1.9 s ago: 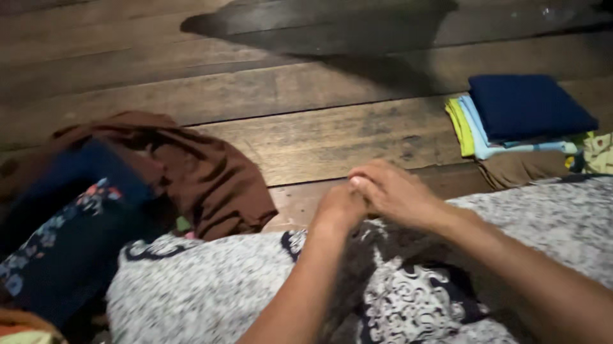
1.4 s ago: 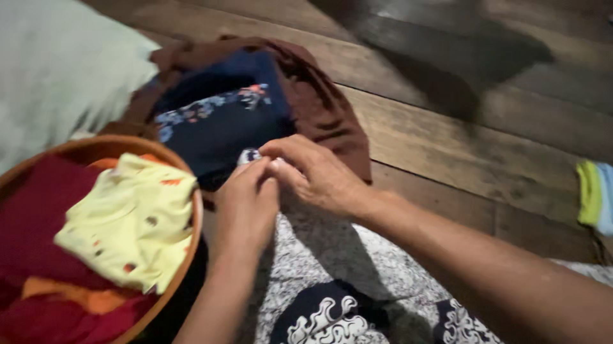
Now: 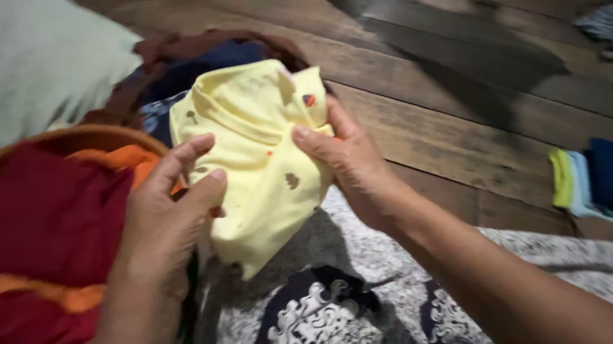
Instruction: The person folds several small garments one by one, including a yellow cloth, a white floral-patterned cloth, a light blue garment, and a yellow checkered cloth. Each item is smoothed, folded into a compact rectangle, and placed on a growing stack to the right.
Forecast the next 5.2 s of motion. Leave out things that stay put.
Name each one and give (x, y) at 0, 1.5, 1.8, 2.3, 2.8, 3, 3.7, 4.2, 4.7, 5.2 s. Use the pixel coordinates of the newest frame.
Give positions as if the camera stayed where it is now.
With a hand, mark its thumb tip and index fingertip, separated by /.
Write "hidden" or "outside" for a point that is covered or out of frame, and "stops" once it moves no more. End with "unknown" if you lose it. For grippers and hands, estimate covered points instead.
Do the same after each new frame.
yellow leaf-print sleeveless shirt: (254, 162) (409, 203) (425, 194) (442, 185) (437, 177) (433, 167) (430, 164) (422, 179) (421, 186) (421, 194)
left hand: (223, 176)/(202, 139) (448, 128)/(445, 129) (447, 156)/(432, 128) (465, 166)/(447, 158) (507, 123)/(467, 119) (435, 95)/(415, 95) (361, 173)/(360, 155) (351, 200)/(344, 187) (364, 208)/(375, 191) (366, 213)/(373, 187)
right hand: (295, 129)/(295, 96) (446, 189)/(433, 176) (486, 144)/(468, 140) (499, 137)/(492, 125) (472, 166)/(480, 167) (543, 161)/(535, 156) (530, 228)/(508, 217) (528, 218)/(505, 217) (414, 204)/(412, 177) (475, 179)/(481, 174)

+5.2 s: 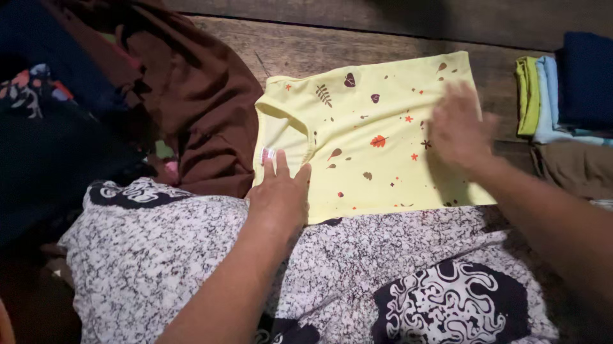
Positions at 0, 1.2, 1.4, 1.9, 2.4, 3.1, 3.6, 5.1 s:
yellow leaf-print sleeveless shirt: (369, 141) (368, 144) (366, 141) (367, 142) (375, 147) (377, 155) (363, 126) (370, 123)
brown garment: (192, 100) (190, 90) (162, 89) (181, 110) stops
left hand: (301, 206)/(304, 165) (256, 122)/(248, 93) (205, 143)/(186, 127) (267, 179)/(273, 156) (276, 200)/(277, 193) (260, 202)/(253, 196) (251, 107)/(247, 110) (280, 164)/(279, 161)
right hand: (427, 116)/(433, 105) (440, 100)/(453, 73) (427, 111)/(439, 84) (411, 149)/(415, 114) (407, 228)/(407, 206) (512, 173)/(501, 176) (472, 82)/(470, 77) (323, 198)/(312, 154)

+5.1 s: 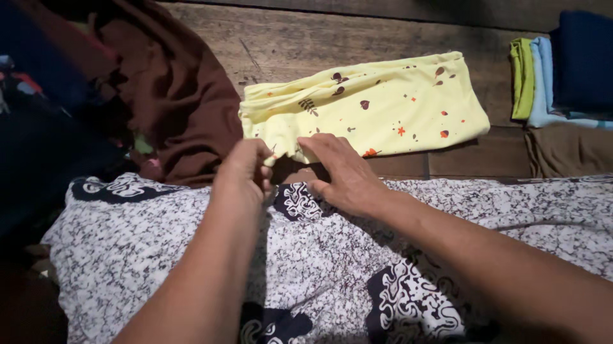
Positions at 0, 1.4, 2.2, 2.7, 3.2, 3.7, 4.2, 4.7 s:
yellow leaf-print sleeveless shirt: (362, 108) (396, 106) (395, 103) (393, 99) (382, 114) (389, 121) (366, 137) (366, 135)
left hand: (268, 151)/(267, 149) (332, 131)/(346, 108) (332, 141)/(345, 114) (333, 138)/(317, 111) (365, 148)/(356, 122) (374, 169)/(375, 138) (323, 162)/(326, 146) (318, 202)/(346, 166)
right hand: (313, 187)/(301, 141) (383, 126)/(399, 132) (384, 125)/(399, 112) (363, 121)/(367, 87) (364, 103)/(343, 118) (420, 140)/(426, 119) (388, 167)/(400, 147) (348, 164)/(338, 134)

